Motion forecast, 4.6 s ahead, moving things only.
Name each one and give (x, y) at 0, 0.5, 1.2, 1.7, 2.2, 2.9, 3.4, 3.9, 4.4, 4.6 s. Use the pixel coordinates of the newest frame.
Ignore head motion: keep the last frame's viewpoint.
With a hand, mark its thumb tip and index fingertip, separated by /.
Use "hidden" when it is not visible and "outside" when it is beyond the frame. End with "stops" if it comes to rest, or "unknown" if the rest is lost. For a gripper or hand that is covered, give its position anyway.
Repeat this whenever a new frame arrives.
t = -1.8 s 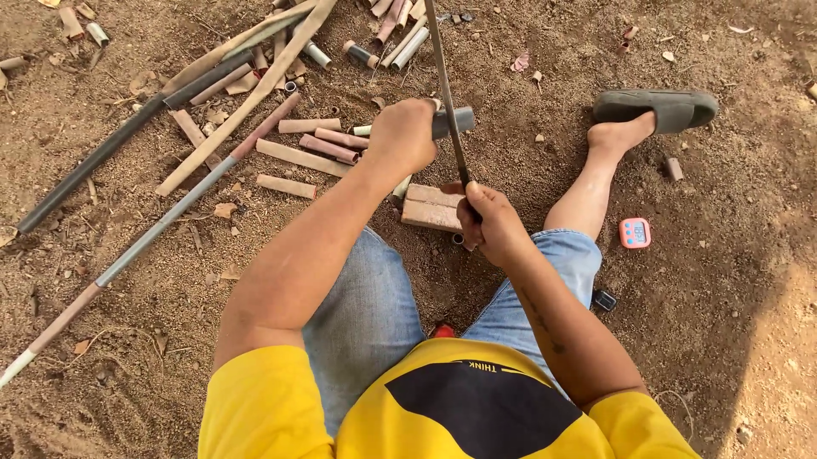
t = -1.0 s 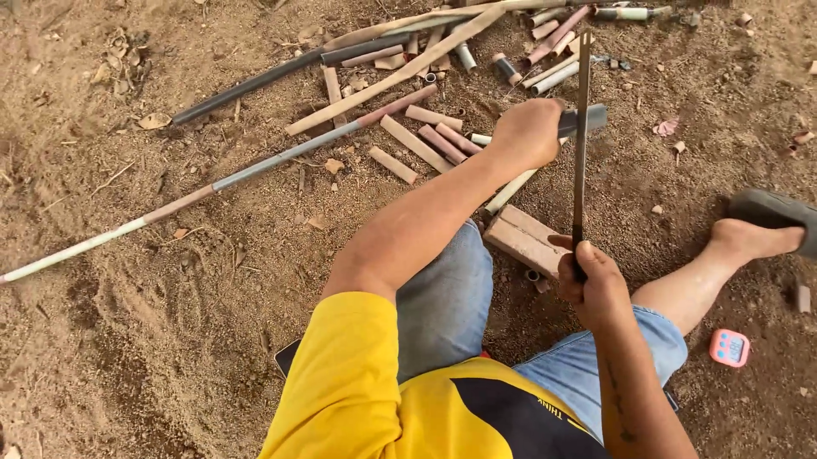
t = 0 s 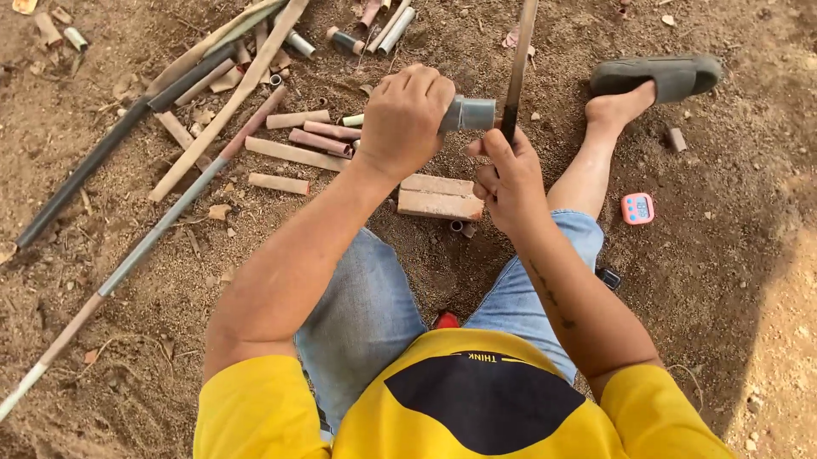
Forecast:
gray plastic pipe fitting: (462, 113) (476, 129) (473, 137) (452, 112) (395, 88) (416, 98) (396, 94) (399, 92) (423, 107) (392, 92)
long metal file with black handle: (521, 57) (520, 60) (517, 66) (485, 65) (407, 101) (414, 76) (401, 95) (403, 90) (413, 63) (402, 96)
left hand: (444, 99)/(440, 85) (467, 104)/(458, 102) (474, 130)/(457, 106) (435, 96)/(430, 92) (381, 98)/(370, 98) (399, 113)/(394, 111) (383, 112)/(373, 108) (384, 110)/(377, 108) (402, 126)/(395, 115) (380, 111)/(367, 103)
right hand: (496, 135)/(487, 126) (486, 138)/(490, 121) (482, 157)/(493, 121) (502, 143)/(509, 104) (464, 226)/(456, 180) (456, 199)/(456, 142) (453, 220)/(447, 163) (454, 217)/(449, 160) (458, 193)/(457, 133) (450, 216)/(449, 161)

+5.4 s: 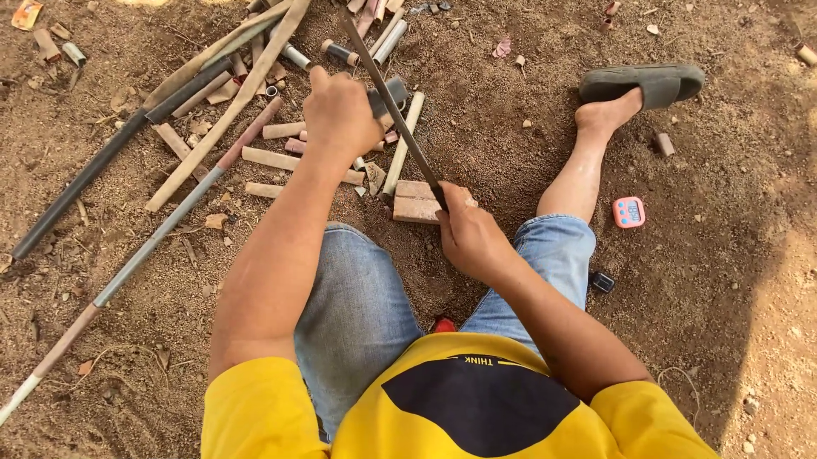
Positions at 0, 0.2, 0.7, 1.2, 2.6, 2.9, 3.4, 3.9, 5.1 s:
gray plastic pipe fitting: (382, 98) (417, 120) (411, 111) (385, 105) (422, 120) (428, 136) (425, 125) (396, 110) (396, 103)
long metal file with black handle: (392, 108) (410, 88) (404, 86) (391, 106) (414, 85) (422, 94) (418, 92) (397, 101) (402, 102)
left hand: (376, 109)/(360, 110) (396, 135)/(390, 128) (403, 129)/(396, 119) (374, 126)/(365, 121) (402, 142)/(399, 130) (404, 154)/(401, 146) (403, 148)/(400, 135) (378, 133)/(373, 127) (386, 123)/(376, 120)
right hand: (445, 215)/(439, 186) (446, 191)/(450, 170) (443, 188)/(445, 166) (436, 211)/(435, 187) (445, 184)/(454, 179) (443, 197)/(443, 181) (449, 189)/(447, 182) (441, 204)/(440, 195) (449, 198)/(446, 193)

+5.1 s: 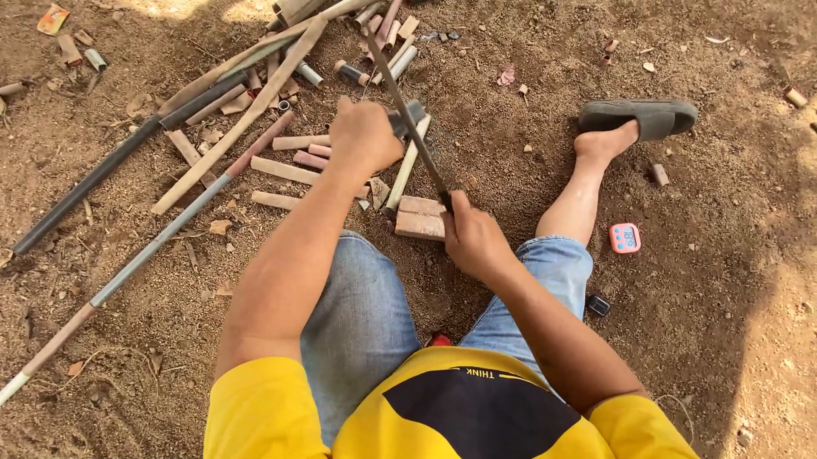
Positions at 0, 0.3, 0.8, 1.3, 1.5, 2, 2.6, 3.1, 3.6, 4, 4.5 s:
gray plastic pipe fitting: (401, 120) (433, 148) (406, 124) (428, 128) (451, 127) (424, 111) (437, 149) (421, 141) (412, 139) stops
long metal file with black handle: (407, 119) (425, 106) (411, 120) (428, 117) (443, 87) (427, 110) (428, 108) (417, 114) (410, 122) (408, 116) (408, 115)
left hand: (391, 138)/(381, 135) (410, 165)/(409, 152) (383, 142)/(384, 134) (410, 150)/(404, 140) (425, 145)/(423, 136) (402, 138)/(401, 132) (415, 167)/(409, 159) (409, 166)/(404, 161) (403, 166)/(388, 163) (407, 158)/(393, 153) (408, 164)/(390, 161)
right hand: (449, 212)/(447, 207) (450, 201)/(452, 193) (449, 215)/(448, 209) (449, 210)/(456, 204) (466, 192)/(470, 183) (461, 212)/(468, 205) (454, 199)/(455, 188) (447, 210)/(447, 202) (443, 222)/(442, 212) (445, 217)/(445, 207) (446, 216)/(444, 208)

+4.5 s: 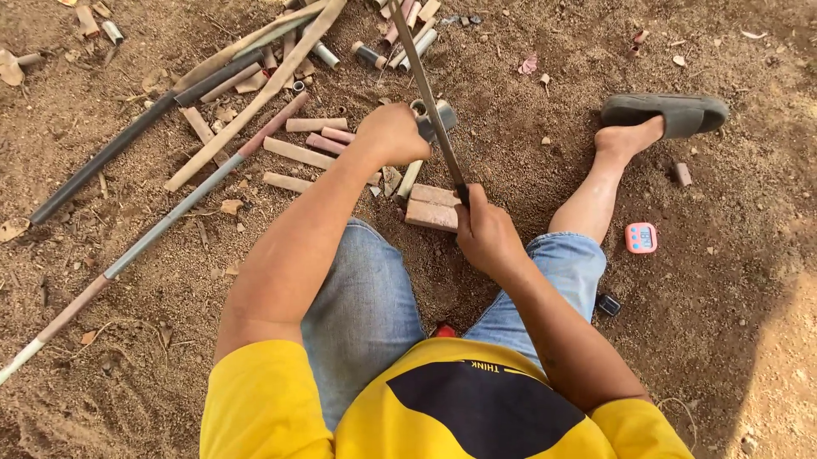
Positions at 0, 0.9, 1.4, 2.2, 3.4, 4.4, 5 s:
gray plastic pipe fitting: (431, 122) (431, 120) (444, 137) (442, 137) (454, 141) (426, 118) (443, 144)
long metal file with black handle: (429, 102) (433, 108) (437, 89) (434, 92) (446, 91) (432, 112) (442, 111)
left hand: (426, 153)/(408, 149) (401, 133)/(404, 122) (416, 150)/(416, 138) (418, 149)/(416, 139) (425, 155)/(425, 142) (407, 138)/(402, 141) (427, 159)/(423, 152)
right hand: (462, 206)/(460, 199) (463, 205)/(460, 197) (454, 194)/(461, 186) (457, 187)/(460, 183) (466, 184)/(467, 180) (455, 217)/(457, 202) (456, 204)/(457, 199)

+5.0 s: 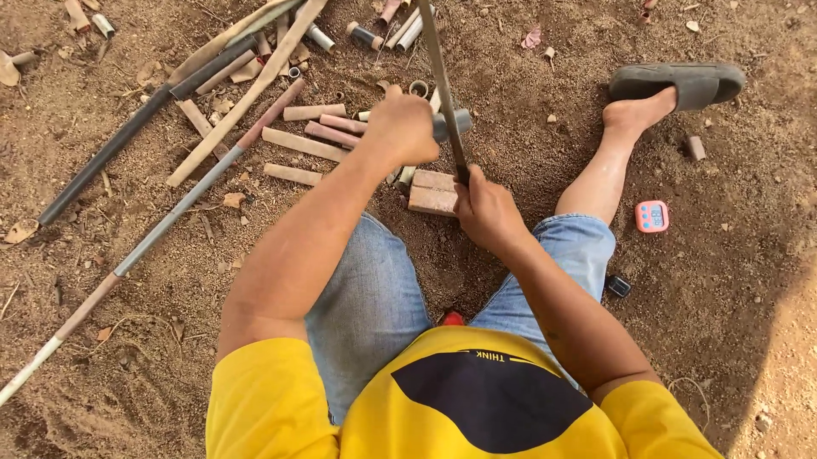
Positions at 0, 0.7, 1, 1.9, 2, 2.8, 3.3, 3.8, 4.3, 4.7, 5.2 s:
gray plastic pipe fitting: (446, 125) (420, 100) (422, 114) (414, 98) (416, 104) (429, 112) (446, 125) (454, 120) (431, 110) (447, 115) (431, 101)
long metal file with black handle: (443, 89) (437, 118) (440, 125) (436, 122) (437, 126) (445, 132) (455, 138) (466, 134) (453, 142) (462, 137) (449, 132)
left hand: (429, 141)/(425, 134) (415, 120)/(399, 120) (408, 139)/(401, 124) (407, 124)/(390, 105) (403, 128)/(394, 114) (406, 129)/(402, 118) (420, 143)/(417, 132) (430, 138)/(437, 124) (415, 122)/(415, 112) (422, 131)/(423, 120) (413, 119)/(422, 96)
right hand: (460, 187)/(462, 182) (461, 207)/(465, 188) (456, 191)/(464, 177) (464, 200)/(469, 191) (464, 198)/(468, 193) (466, 205)/(469, 191) (467, 204)/(461, 196) (475, 189)/(472, 182) (469, 206)/(466, 198) (469, 188)/(464, 183) (469, 205)/(462, 198)

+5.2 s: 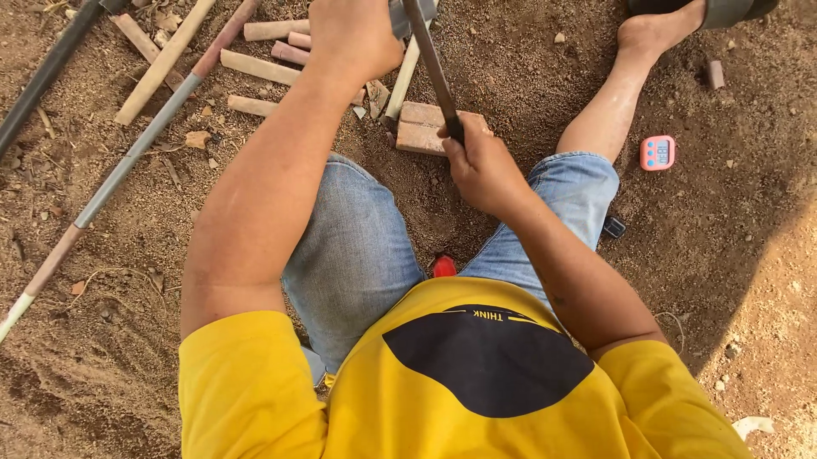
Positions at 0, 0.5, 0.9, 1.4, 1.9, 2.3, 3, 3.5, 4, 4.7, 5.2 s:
gray plastic pipe fitting: (406, 14) (425, 32) (427, 36) (443, 67) (409, 21) (401, 23) (421, 43) (397, 19) (402, 18) (416, 25) (421, 47)
long metal file with black handle: (428, 54) (434, 37) (435, 38) (437, 14) outside outside outside (402, 15) (414, 20) (439, 43) (437, 58)
left hand: (385, 39)/(394, 7) (403, 55)/(391, 33) (398, 54)/(392, 32) (414, 83)/(408, 67) (381, 51)/(380, 34) (381, 51)/(373, 34) (398, 66)/(395, 57) (375, 49)/(368, 40) (381, 48)/(378, 52) (395, 62)/(398, 50) (399, 75)/(405, 66)
right hand: (452, 143)/(444, 135) (450, 128)/(446, 123) (451, 132)/(445, 129) (459, 123)/(453, 119) (442, 119)/(436, 122) (434, 131)/(429, 129) (439, 114)/(436, 112) (438, 141)/(434, 135) (455, 147)/(447, 134) (467, 146)/(445, 136) (464, 126)/(430, 147)

